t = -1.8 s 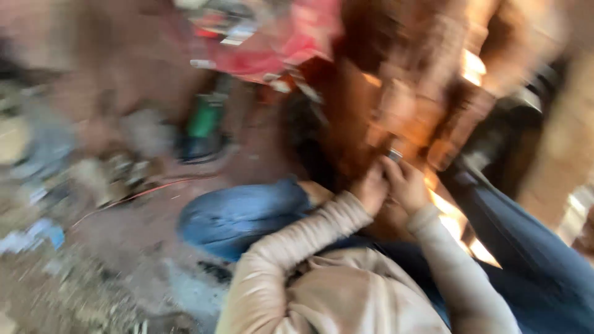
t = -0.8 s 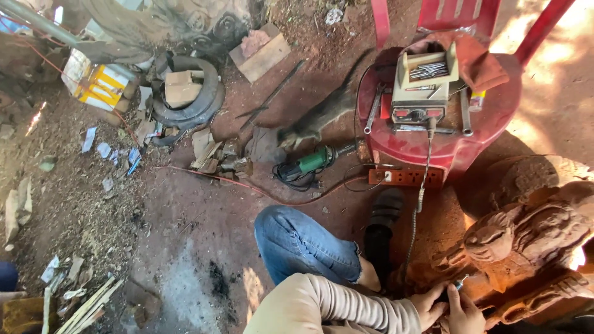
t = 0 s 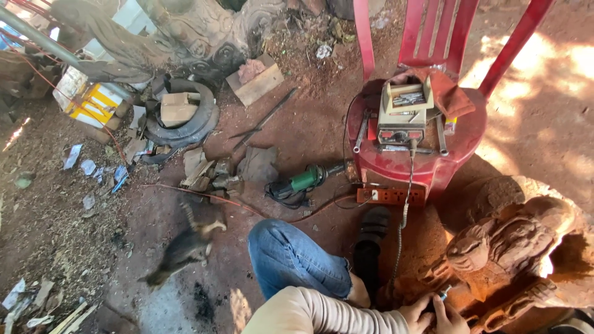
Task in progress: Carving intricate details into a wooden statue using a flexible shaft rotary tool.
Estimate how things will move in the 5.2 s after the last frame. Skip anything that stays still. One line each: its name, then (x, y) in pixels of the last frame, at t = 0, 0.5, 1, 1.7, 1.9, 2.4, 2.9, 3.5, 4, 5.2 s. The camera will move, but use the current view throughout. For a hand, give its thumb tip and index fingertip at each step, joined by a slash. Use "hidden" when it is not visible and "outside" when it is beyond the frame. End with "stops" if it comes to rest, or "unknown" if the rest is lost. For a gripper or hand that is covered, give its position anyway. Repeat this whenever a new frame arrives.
right hand: (436, 301)/(439, 302) (440, 303)/(442, 303) (439, 302)/(442, 304) (437, 298)/(440, 308) (438, 300)/(441, 312) (443, 306)/(445, 319) (442, 300)/(444, 313) (443, 301)/(444, 312) (445, 298)/(445, 311) (440, 300)/(439, 308)

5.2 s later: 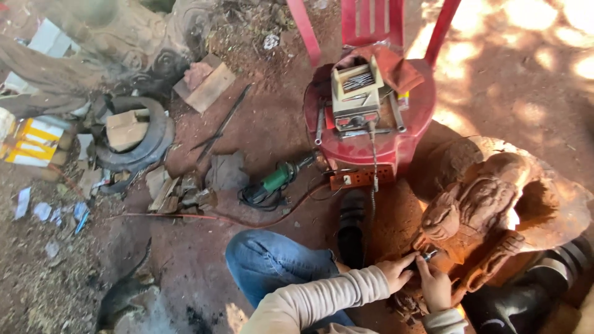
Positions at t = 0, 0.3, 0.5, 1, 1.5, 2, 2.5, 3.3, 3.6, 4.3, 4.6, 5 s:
black rotary carving handpiece: (421, 260) (417, 258) (418, 259) (410, 253) (411, 263) (412, 261) (415, 260) (387, 272) (393, 269) (397, 268) stops
left hand: (407, 274)/(415, 252) (403, 272)/(411, 252) (402, 271)/(413, 251) (395, 266)/(404, 247) (404, 274)/(412, 254) (406, 272)/(412, 252) (407, 272)/(414, 252) (380, 283)/(383, 265) (389, 285)/(391, 262) (397, 285)/(398, 262) stops
right hand: (420, 260)/(421, 267) (416, 260)/(413, 269) (417, 260)/(413, 267) (408, 250)/(407, 262) (417, 257)/(407, 269) (422, 253)/(413, 272) (423, 254)/(414, 268) (390, 264)/(393, 283) (397, 260)/(398, 281) (401, 259)/(401, 276) stops

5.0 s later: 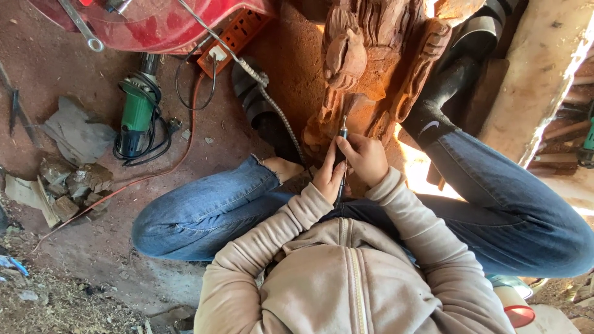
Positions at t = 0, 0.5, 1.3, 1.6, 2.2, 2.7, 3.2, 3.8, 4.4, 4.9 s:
black rotary carving handpiece: (341, 148) (342, 147) (341, 145) (339, 146) (337, 151) (336, 154) (332, 157) (333, 169) (339, 162) (337, 160)
left hand: (348, 165)/(338, 139) (345, 162)/(336, 138) (344, 159)/(336, 135) (343, 160)/(334, 136) (341, 164)/(332, 140) (338, 168)/(330, 143) (333, 171)/(325, 148) (336, 182)/(333, 157) (342, 175)/(342, 149) (338, 173)/(338, 148)
right hand: (338, 138)/(348, 153) (338, 133)/(349, 149) (337, 128)/(349, 147) (336, 130)/(348, 149) (333, 136)/(348, 155) (332, 138)/(348, 158) (328, 143)/(343, 160) (334, 156)/(336, 172) (344, 146)/(339, 161) (343, 145)/(340, 163)

